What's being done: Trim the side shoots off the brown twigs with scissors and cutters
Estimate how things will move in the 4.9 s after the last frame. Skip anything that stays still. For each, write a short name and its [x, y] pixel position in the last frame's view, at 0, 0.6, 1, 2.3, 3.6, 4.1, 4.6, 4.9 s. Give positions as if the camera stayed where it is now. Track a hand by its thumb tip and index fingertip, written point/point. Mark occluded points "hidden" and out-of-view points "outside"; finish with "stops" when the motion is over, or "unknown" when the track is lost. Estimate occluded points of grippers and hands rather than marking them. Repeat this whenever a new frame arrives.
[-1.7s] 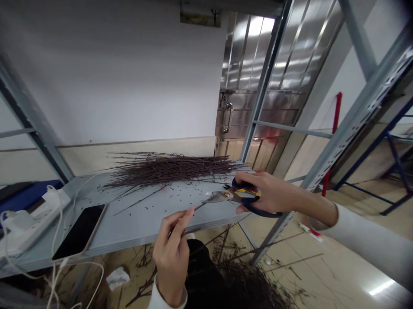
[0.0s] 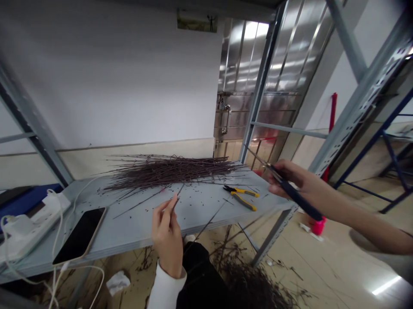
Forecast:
dark blue-handled scissors: [284, 184] [252, 221] [234, 242] hidden [243, 214] [253, 216] [221, 215] [215, 217]
small bunch of brown twigs with side shoots: [176, 200] [165, 189] [182, 209] [163, 220] [174, 205] [175, 208] [175, 211] [174, 213]
left hand: [171, 211]/[176, 195] [164, 193]/[164, 182] [179, 223]/[183, 207] [178, 224]/[164, 210] [186, 209]/[181, 216] [188, 215]/[183, 220] [188, 218]/[183, 222] [187, 221]/[183, 225]

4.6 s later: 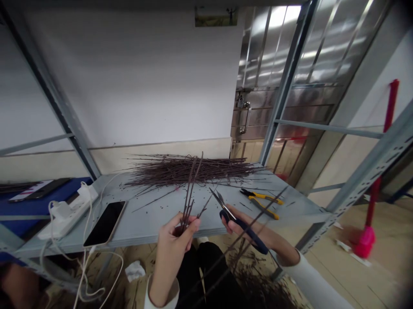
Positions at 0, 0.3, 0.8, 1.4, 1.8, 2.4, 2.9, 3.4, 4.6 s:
dark blue-handled scissors: [236, 220] [228, 223] [229, 221] [234, 213] [235, 211] [229, 214] [227, 213] [235, 214] [223, 210]
small bunch of brown twigs with side shoots: [188, 211] [187, 213] [190, 215] [209, 222] [211, 220] [200, 220] [196, 218] [192, 219] [195, 217]
left hand: [200, 219]/[195, 223] [199, 223]/[195, 226] [194, 223]/[195, 228] [202, 231]/[207, 226] [201, 232]/[205, 224] [200, 227]/[203, 234] [203, 224]/[202, 230] [199, 223]/[196, 229] [206, 222]/[204, 225]
right hand: [227, 224]/[229, 214] [221, 229]/[225, 224] [220, 222]/[235, 222] [228, 220]/[240, 218] [232, 214]/[241, 211] [226, 218]/[236, 212] [222, 216]/[236, 210] [232, 220]/[234, 208] [266, 206]/[264, 196]

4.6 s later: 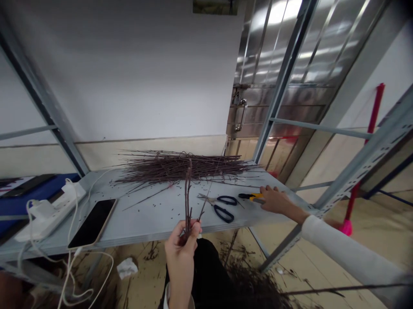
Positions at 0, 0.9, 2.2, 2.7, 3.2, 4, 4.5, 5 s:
yellow-handled cutters: [256, 198] [227, 209] [225, 211] [223, 211] [224, 208] [224, 226] [220, 209] [213, 219]
small bunch of brown twigs with side shoots: [188, 216] [194, 218] [194, 219] [199, 218] [204, 218] [193, 214] [204, 219] [197, 219]
left hand: [200, 223]/[198, 224] [202, 223]/[201, 231] [201, 224]/[201, 231] [206, 224]/[204, 235] [209, 222]/[206, 234] [200, 218]/[204, 223] [200, 226]/[208, 227] [201, 222]/[205, 236]
right hand: [260, 203]/[258, 193] [235, 221]/[227, 209] [230, 221]/[224, 209] [223, 216]/[234, 210] [224, 213]/[224, 205] [222, 222]/[223, 232] [222, 218]/[221, 205] [207, 218]/[208, 228]

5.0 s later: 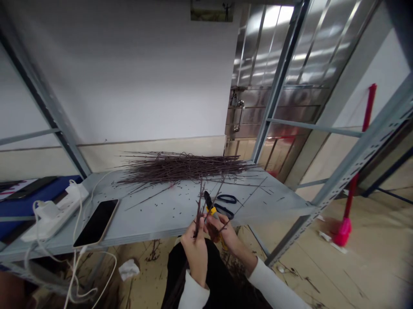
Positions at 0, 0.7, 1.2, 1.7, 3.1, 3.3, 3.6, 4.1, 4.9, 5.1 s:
yellow-handled cutters: [213, 212] [219, 218] [220, 208] [225, 219] [229, 223] [228, 227] [234, 229] [228, 212] [227, 232] [230, 234]
left hand: [202, 219]/[206, 232] [201, 215]/[203, 226] [201, 217]/[203, 228] [198, 219]/[201, 227] [199, 216]/[201, 223] [205, 217]/[207, 224] [210, 217]/[211, 228] [202, 217]/[203, 227] [204, 222]/[207, 226] [206, 220]/[209, 226]
right hand: [208, 215]/[208, 225] [213, 217]/[215, 228] [221, 218]/[217, 207] [227, 229]/[227, 228] [230, 235]/[225, 225] [228, 242]/[226, 237] [231, 233]/[230, 245] [231, 222]/[231, 211] [223, 235]/[226, 245] [229, 238]/[232, 252]

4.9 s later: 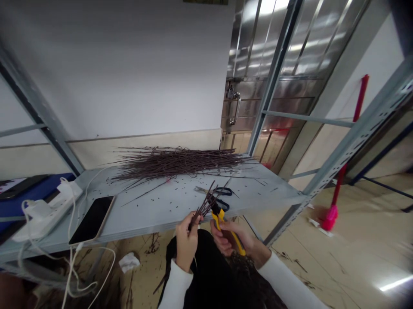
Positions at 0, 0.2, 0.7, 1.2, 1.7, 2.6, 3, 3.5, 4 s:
yellow-handled cutters: [223, 223] [226, 225] [224, 208] [230, 208] [223, 206] [222, 208] [222, 207] [222, 215] [232, 236]
small bunch of brown twigs with side shoots: [199, 212] [198, 211] [195, 214] [188, 207] [190, 209] [192, 211] [195, 212] [190, 211] [194, 210]
left hand: [200, 215]/[203, 219] [202, 213]/[205, 218] [200, 216]/[199, 228] [197, 213]/[195, 225] [198, 217]/[200, 227] [200, 219]/[202, 232] [204, 219]/[204, 232] [199, 221]/[196, 232] [202, 219]/[196, 229]
right hand: [218, 226]/[221, 236] [224, 229]/[227, 242] [222, 218]/[221, 212] [229, 216]/[226, 208] [222, 216]/[217, 204] [223, 217]/[219, 205] [222, 216]/[220, 205] [220, 224]/[219, 222] [228, 247]/[229, 250]

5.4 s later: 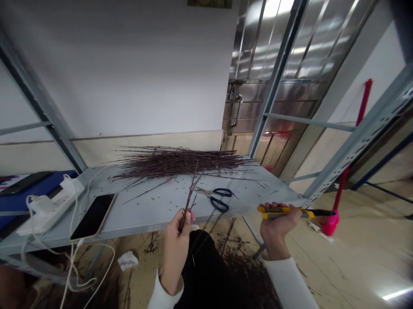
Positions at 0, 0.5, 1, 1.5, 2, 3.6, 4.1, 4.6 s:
dark blue-handled scissors: [215, 196] [215, 196] [215, 196] [215, 196] [215, 196] [210, 195] [227, 196] hidden
yellow-handled cutters: [294, 212] [238, 190] stops
small bunch of brown twigs with side shoots: [187, 209] [178, 208] [181, 205] [186, 207] [175, 206] [162, 213] stops
left hand: [193, 210]/[192, 222] [185, 209]/[186, 221] [188, 211]/[188, 220] [191, 211]/[192, 220] [186, 215]/[185, 211] [174, 222]/[172, 226] stops
right hand: [287, 204]/[282, 208] [233, 196]/[238, 189] [232, 188]/[230, 186] [201, 208]/[200, 213] [190, 203]/[189, 208] [219, 199]/[210, 193] [227, 199]/[228, 191] unknown

